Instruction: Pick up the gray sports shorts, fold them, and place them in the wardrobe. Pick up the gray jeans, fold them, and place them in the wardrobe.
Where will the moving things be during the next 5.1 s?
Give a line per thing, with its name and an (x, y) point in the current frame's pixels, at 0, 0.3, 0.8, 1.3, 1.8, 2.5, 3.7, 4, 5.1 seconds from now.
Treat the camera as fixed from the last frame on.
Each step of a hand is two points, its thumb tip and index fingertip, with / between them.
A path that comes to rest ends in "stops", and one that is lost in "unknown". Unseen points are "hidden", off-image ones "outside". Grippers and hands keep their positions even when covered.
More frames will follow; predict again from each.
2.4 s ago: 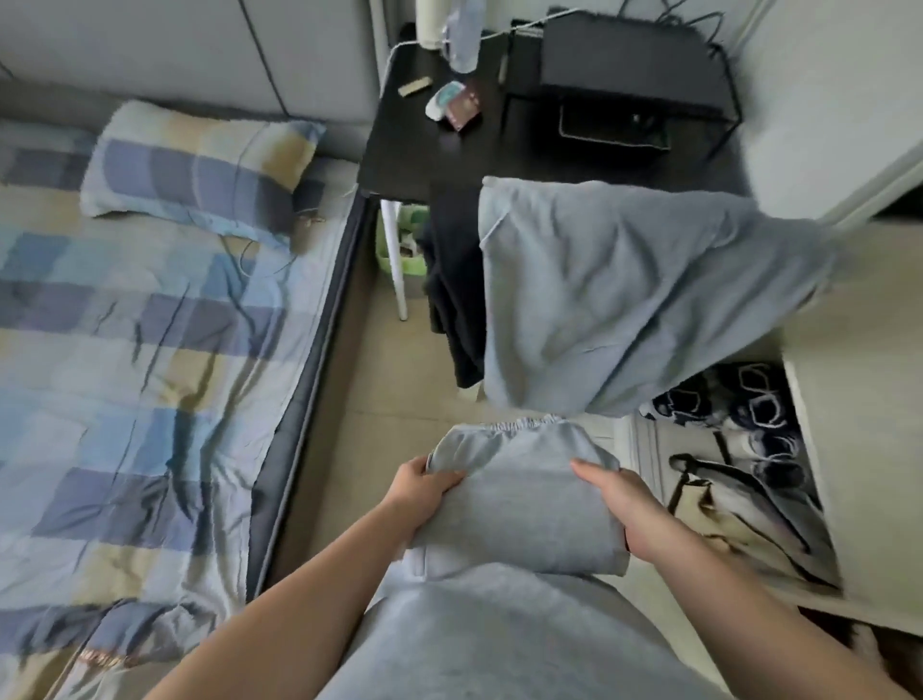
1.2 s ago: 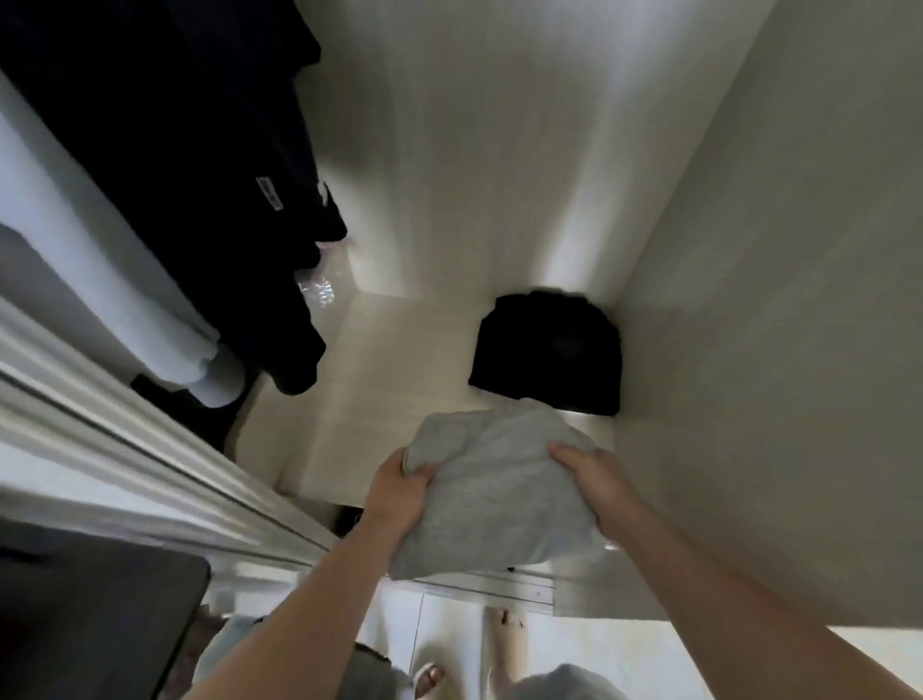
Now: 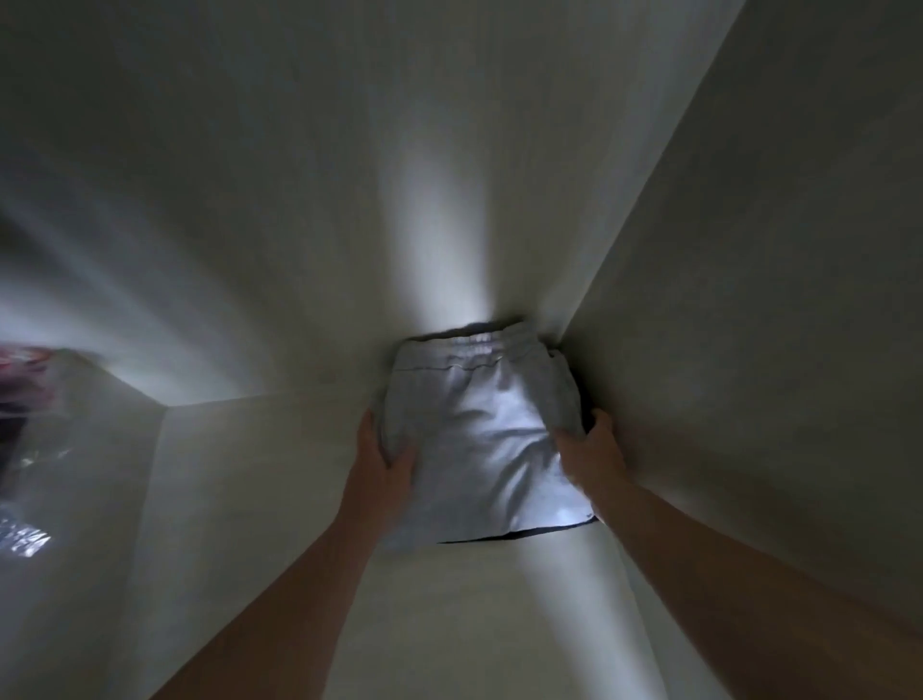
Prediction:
left hand: (411, 438)/(369, 408) (448, 452)/(430, 407) (472, 432)/(457, 390) (473, 522)/(454, 474) outside/(436, 679) outside unknown
right hand: (555, 428)/(591, 412) (501, 451)/(517, 393) (490, 436)/(508, 393) (507, 506)/(519, 457) outside/(556, 653) outside unknown

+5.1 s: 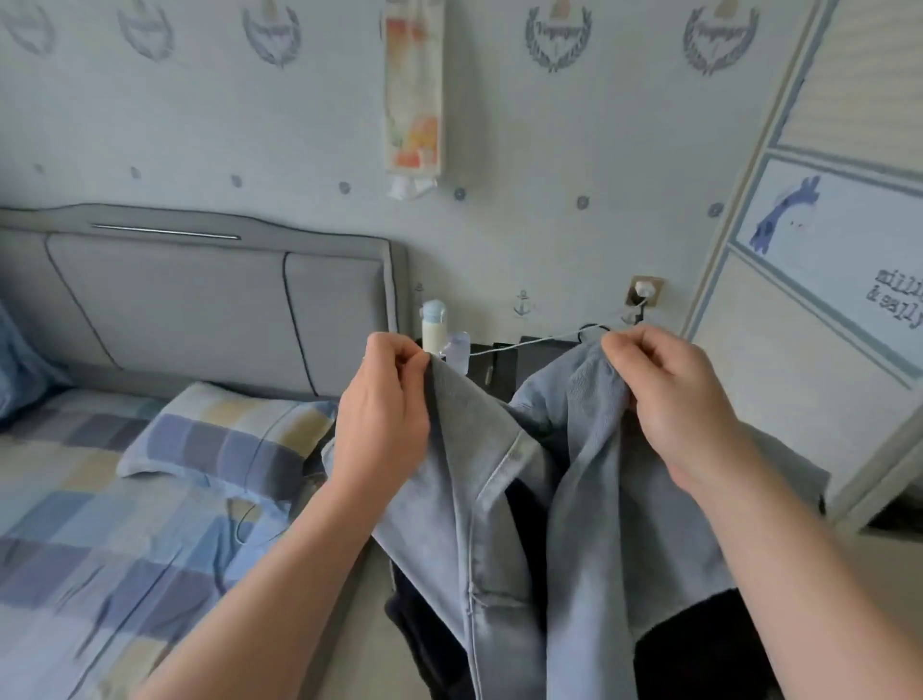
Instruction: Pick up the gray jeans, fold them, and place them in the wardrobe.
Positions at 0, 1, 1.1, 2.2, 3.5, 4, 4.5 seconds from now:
gray jeans: (555, 505) outside outside outside outside outside outside
left hand: (412, 357)/(413, 367) outside outside outside outside outside outside
right hand: (600, 333)/(598, 362) outside outside outside outside outside outside

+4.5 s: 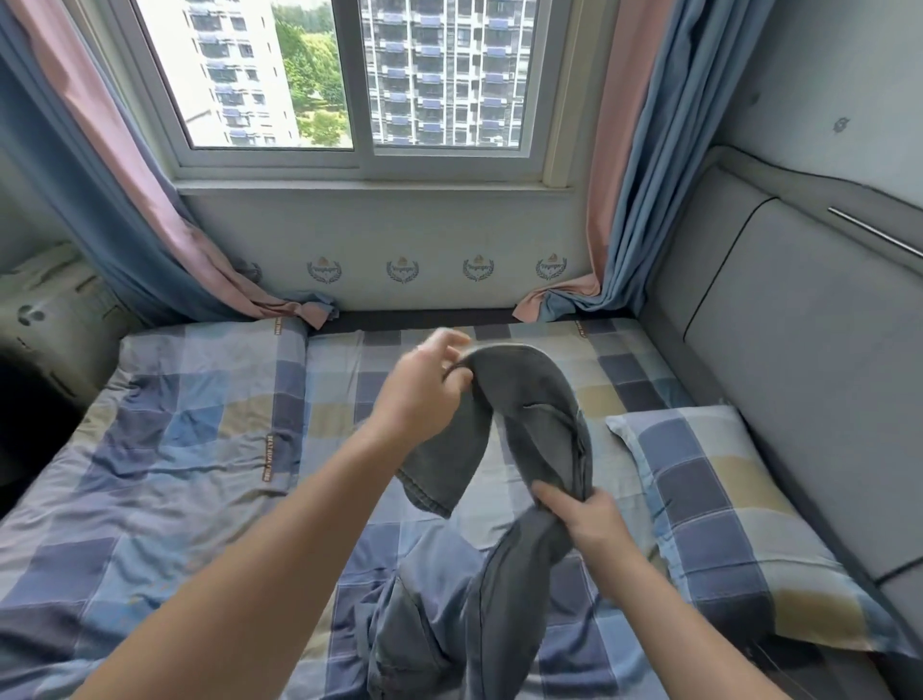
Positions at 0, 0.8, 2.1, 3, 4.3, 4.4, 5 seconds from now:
gray jeans: (490, 577) (508, 547) (535, 567) (462, 603) (499, 585) (495, 595) (488, 603)
left hand: (466, 367)/(469, 344) (496, 463)/(499, 486) (525, 513)/(470, 452) (467, 489)/(483, 489) (420, 503)/(416, 519) (423, 498)/(418, 511) (469, 523)/(488, 498)
right hand: (532, 488)/(538, 494) (564, 387)/(540, 373) (565, 452)/(559, 452) (524, 488)/(530, 427) (594, 471)/(593, 468) (601, 495)/(597, 485) (524, 512)/(508, 509)

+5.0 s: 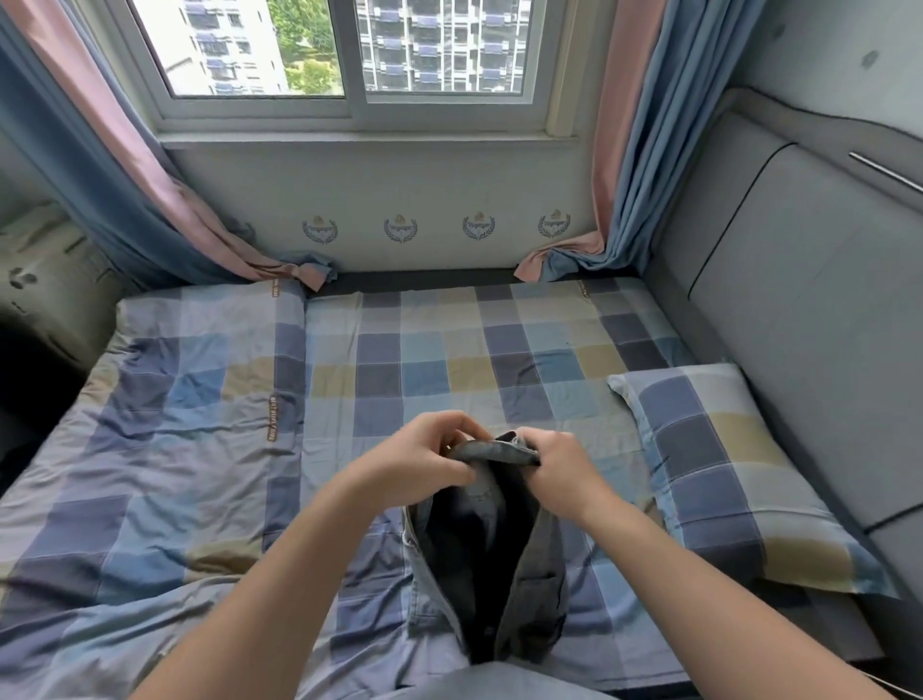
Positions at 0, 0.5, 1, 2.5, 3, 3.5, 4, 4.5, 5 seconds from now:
gray jeans: (487, 548) (483, 536) (478, 555) (476, 411) (493, 112) outside outside hidden hidden
left hand: (468, 473)/(488, 448) (364, 456)/(381, 445) (309, 518)/(316, 500) (292, 259)/(292, 245) outside outside outside outside outside
right hand: (523, 463)/(508, 460) (598, 460)/(577, 457) (654, 485)/(631, 453) (693, 251)/(696, 247) outside outside outside unknown

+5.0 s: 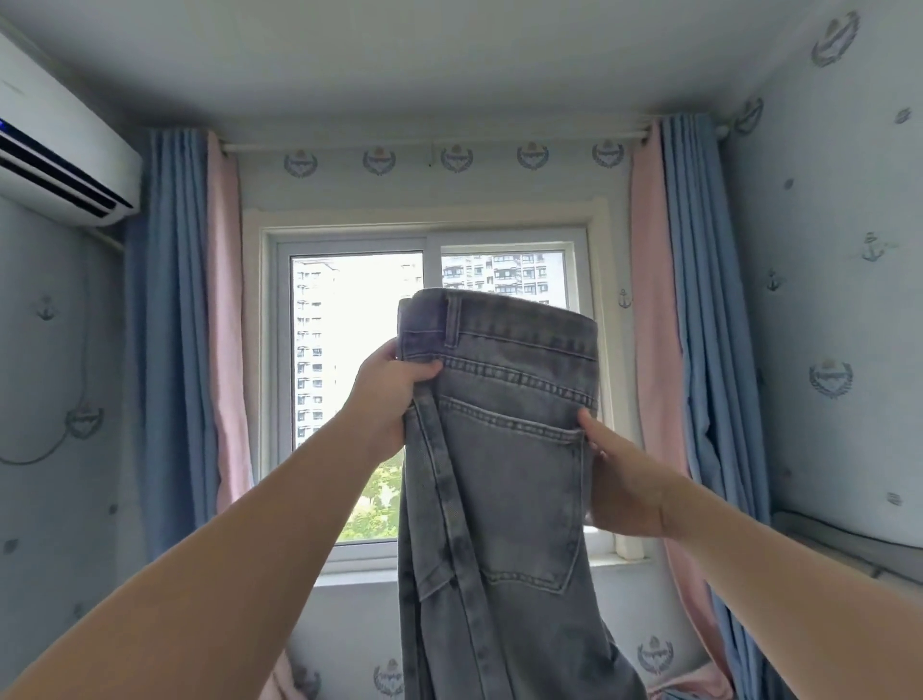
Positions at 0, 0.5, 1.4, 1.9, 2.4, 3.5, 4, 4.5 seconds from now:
gray jeans: (502, 512) (379, 537) outside hidden outside outside stops
left hand: (437, 374)/(443, 349) (297, 377)/(292, 352) outside unknown
right hand: (565, 413)/(520, 443) (403, 437)/(415, 427) (128, 219)/(291, 362) unknown

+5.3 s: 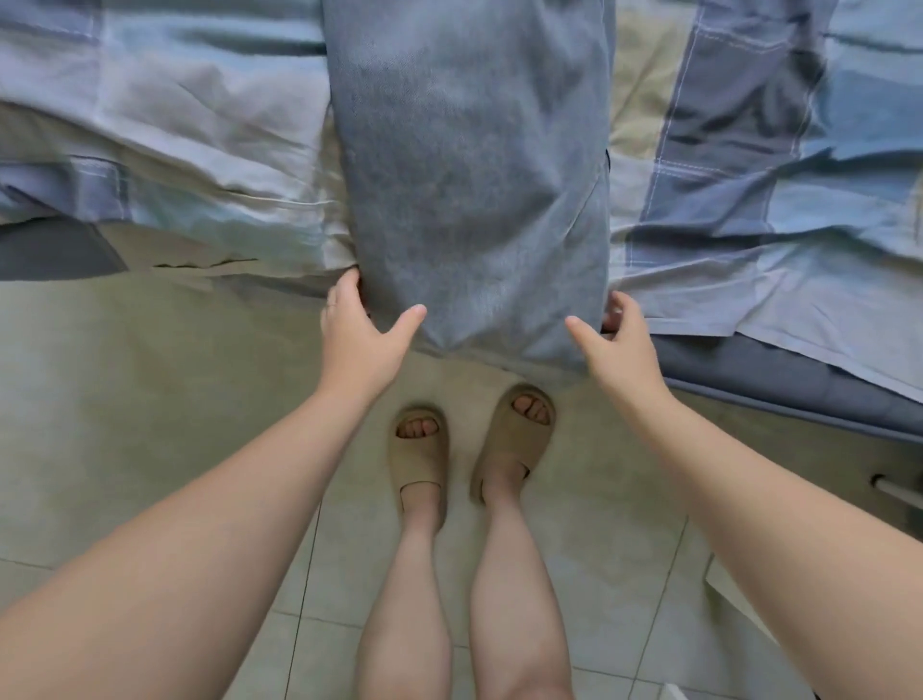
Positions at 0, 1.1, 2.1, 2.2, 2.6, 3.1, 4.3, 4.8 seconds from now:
gray jeans: (473, 159) (478, 112) (321, 672) outside outside hidden outside outside
left hand: (418, 309)/(366, 277) (316, 568)/(328, 525) outside outside outside unknown
right hand: (566, 317)/(592, 298) (593, 591)/(595, 550) outside outside outside unknown

